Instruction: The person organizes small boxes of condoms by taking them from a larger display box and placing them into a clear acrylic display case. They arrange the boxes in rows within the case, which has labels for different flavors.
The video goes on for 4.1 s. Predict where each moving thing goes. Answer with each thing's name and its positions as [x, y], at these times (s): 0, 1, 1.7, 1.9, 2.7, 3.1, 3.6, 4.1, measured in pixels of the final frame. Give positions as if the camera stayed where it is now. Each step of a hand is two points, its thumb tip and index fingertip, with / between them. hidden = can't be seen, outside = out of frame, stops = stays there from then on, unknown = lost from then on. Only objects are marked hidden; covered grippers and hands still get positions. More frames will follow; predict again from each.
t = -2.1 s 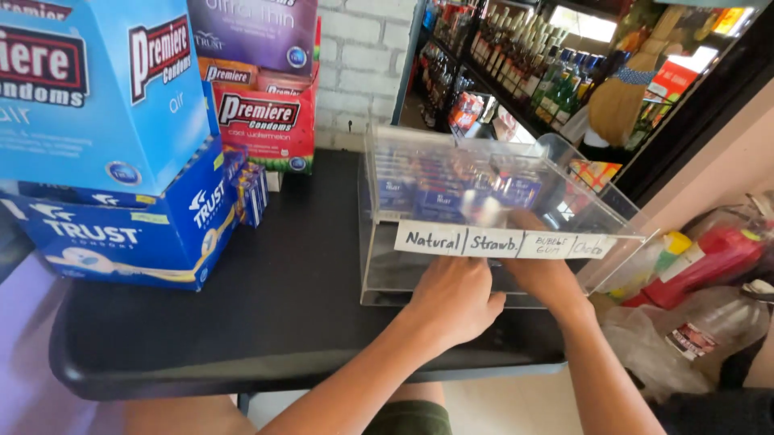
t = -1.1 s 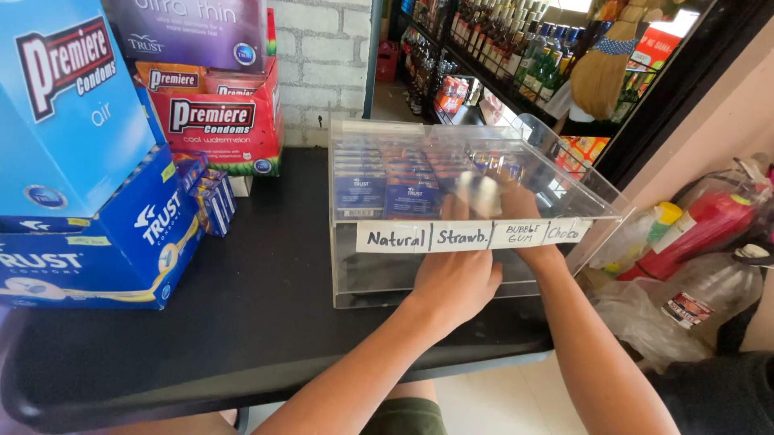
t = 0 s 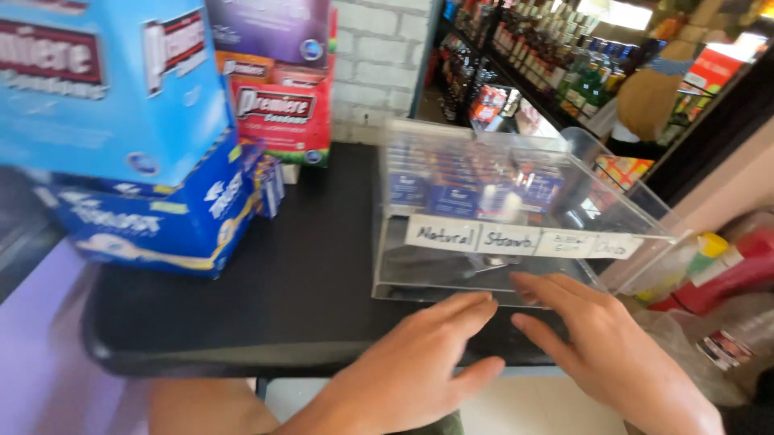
dark blue Trust display box: [157, 217] [157, 217] [157, 217] [157, 217] [184, 190] [183, 198] stops
light blue Premiere Air display box: [109, 91] [109, 91] [109, 91] [109, 91] [157, 66] [162, 76] stops
blue Trust packs with red fruit print: hidden hidden [289, 178] [280, 177] [280, 177] [268, 183] [238, 273] [252, 297]
small blue Trust condom packs: [266, 185] [271, 190] [303, 200] [333, 217] stops
left hand: [488, 357]/[478, 291] [277, 265]/[250, 231] [232, 259]/[226, 237] [148, 236]/[63, 210] [172, 219]/[80, 180] [265, 231]/[251, 206] [244, 245]/[247, 222] [245, 254]/[268, 247]
right hand: [517, 318]/[514, 279] [253, 210]/[249, 153] [291, 224]/[320, 169] [222, 222]/[258, 148] [232, 215]/[242, 153] [274, 232]/[276, 175] [281, 302]/[279, 244] [301, 305]/[315, 241]

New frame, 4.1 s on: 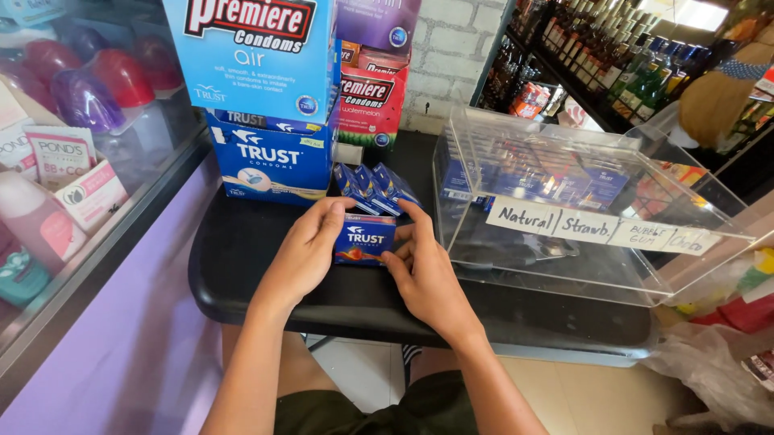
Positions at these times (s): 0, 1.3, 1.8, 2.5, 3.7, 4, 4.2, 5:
blue Trust packs with red fruit print: [364, 239] [364, 242] [376, 280] [631, 293] [567, 241] [561, 230] [556, 221] [541, 191]
left hand: [343, 207]/[357, 205] [339, 204]/[348, 221] [352, 233]/[356, 257] [606, 286]/[598, 279] [514, 237]/[520, 210] [512, 237]/[517, 212] [517, 230]/[519, 200] [516, 202]/[510, 195]
right hand: [385, 259]/[401, 202] [386, 255]/[399, 208] [403, 288]/[409, 238] [624, 314]/[635, 274] [553, 251]/[568, 203] [547, 235]/[570, 208] [548, 222]/[554, 213] [545, 206]/[565, 192]

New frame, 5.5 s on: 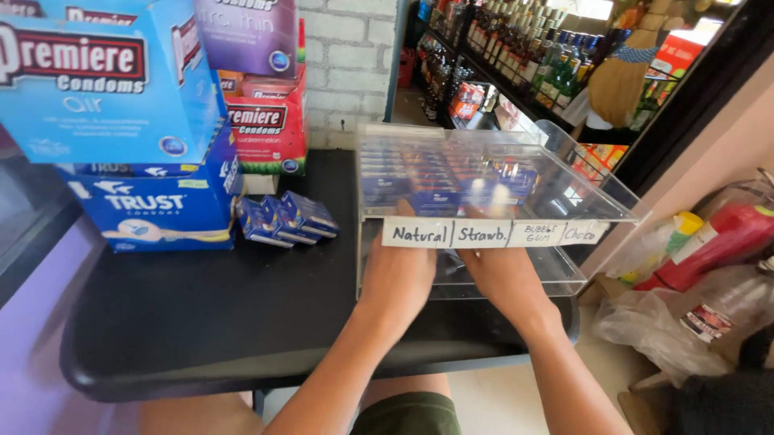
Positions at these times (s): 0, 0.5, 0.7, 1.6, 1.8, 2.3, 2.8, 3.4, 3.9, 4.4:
blue Trust packs with chocolate print: [259, 224] [259, 224] [257, 231] [285, 261] [286, 262] [294, 276] [292, 286] [272, 299] [315, 312] [534, 283]
blue Trust packs with chocolate print: [287, 220] [287, 220] [279, 219] [282, 235] stops
left hand: [424, 237]/[408, 213] [241, 278]/[232, 253] [214, 278]/[205, 248] [233, 292]/[214, 254] [246, 300]/[220, 259] [245, 306]/[226, 263] [219, 292]/[229, 267] [200, 278]/[234, 268] [274, 313]/[269, 291] [522, 291]/[514, 270]
right hand: [460, 241]/[465, 211] [284, 313]/[271, 284] [244, 283]/[217, 255] [263, 316]/[276, 298] [274, 291]/[294, 267] [274, 292]/[284, 262] [280, 290]/[290, 262] [246, 323]/[259, 282] [295, 341]/[301, 306] [543, 303]/[568, 263]

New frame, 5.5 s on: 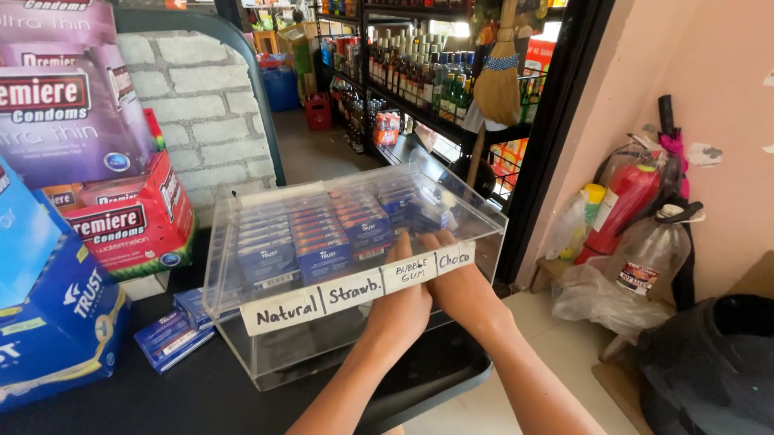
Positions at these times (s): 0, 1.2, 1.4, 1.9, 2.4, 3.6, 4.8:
blue Trust packs with chocolate print: [426, 220] [401, 220] [403, 213] [404, 209] [405, 207] [401, 237] [401, 237]
blue Trust packs with chocolate print: [173, 341] [173, 341] [173, 341] [173, 341] [173, 341] [173, 341] [190, 368]
left hand: [423, 276]/[401, 233] [413, 280]/[407, 243] [413, 280]/[407, 247] [410, 276]/[407, 252] [411, 273]/[404, 244] [364, 423]/[361, 373] outside/[35, 406]
right hand: [428, 271]/[418, 241] [403, 235]/[407, 192] [407, 243]/[401, 204] [402, 239]/[381, 200] [404, 236]/[382, 201] [380, 385]/[361, 351] outside/[141, 378]

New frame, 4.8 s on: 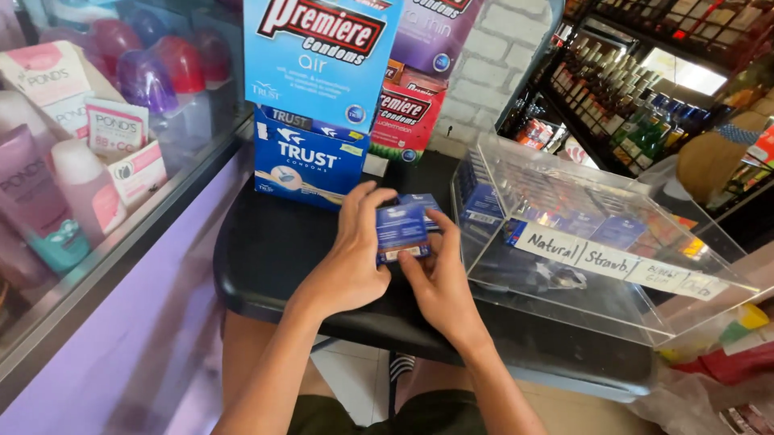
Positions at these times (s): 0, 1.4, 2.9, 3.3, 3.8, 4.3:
blue Trust packs with chocolate print: [402, 232] [388, 246] [385, 247] [383, 245] [383, 249] [381, 252]
left hand: [382, 265]/[388, 193] [366, 211]/[376, 223] [368, 208]/[378, 222] [368, 207]/[376, 220] [371, 206]/[374, 218] [373, 209]/[372, 228]
right hand: [402, 255]/[425, 217] [404, 257]/[414, 251] [406, 256]/[415, 248] [405, 255]/[414, 243] [409, 256]/[436, 214] [405, 259]/[431, 214]

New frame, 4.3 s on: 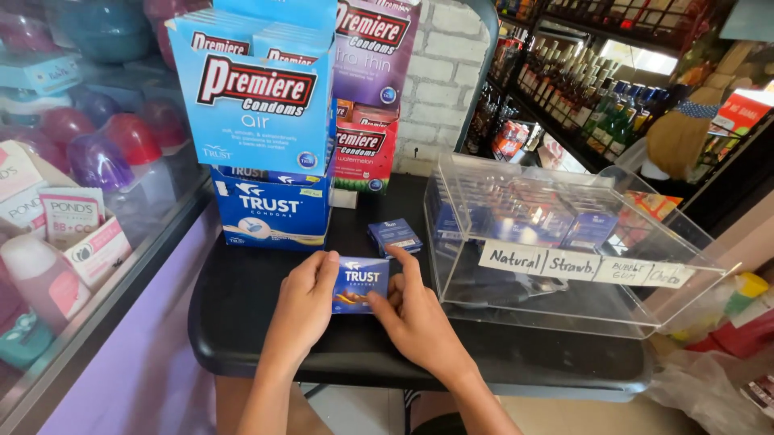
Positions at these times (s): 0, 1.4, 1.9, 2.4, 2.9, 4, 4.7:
blue Trust packs with chocolate print: [359, 285] [362, 266] [361, 278] [583, 369] [746, 279] [677, 221] [646, 211]
left hand: [332, 251]/[338, 268] [332, 256]/[341, 256] [330, 271]/[334, 270] [505, 345]/[507, 314] [689, 290]/[685, 258] [630, 255]/[627, 213] [613, 258]/[617, 227]
right hand: [372, 295]/[391, 245] [380, 293]/[388, 249] [387, 300]/[392, 260] [588, 388]/[579, 345] [679, 303]/[714, 307] [637, 264]/[642, 243] [621, 256]/[623, 236]

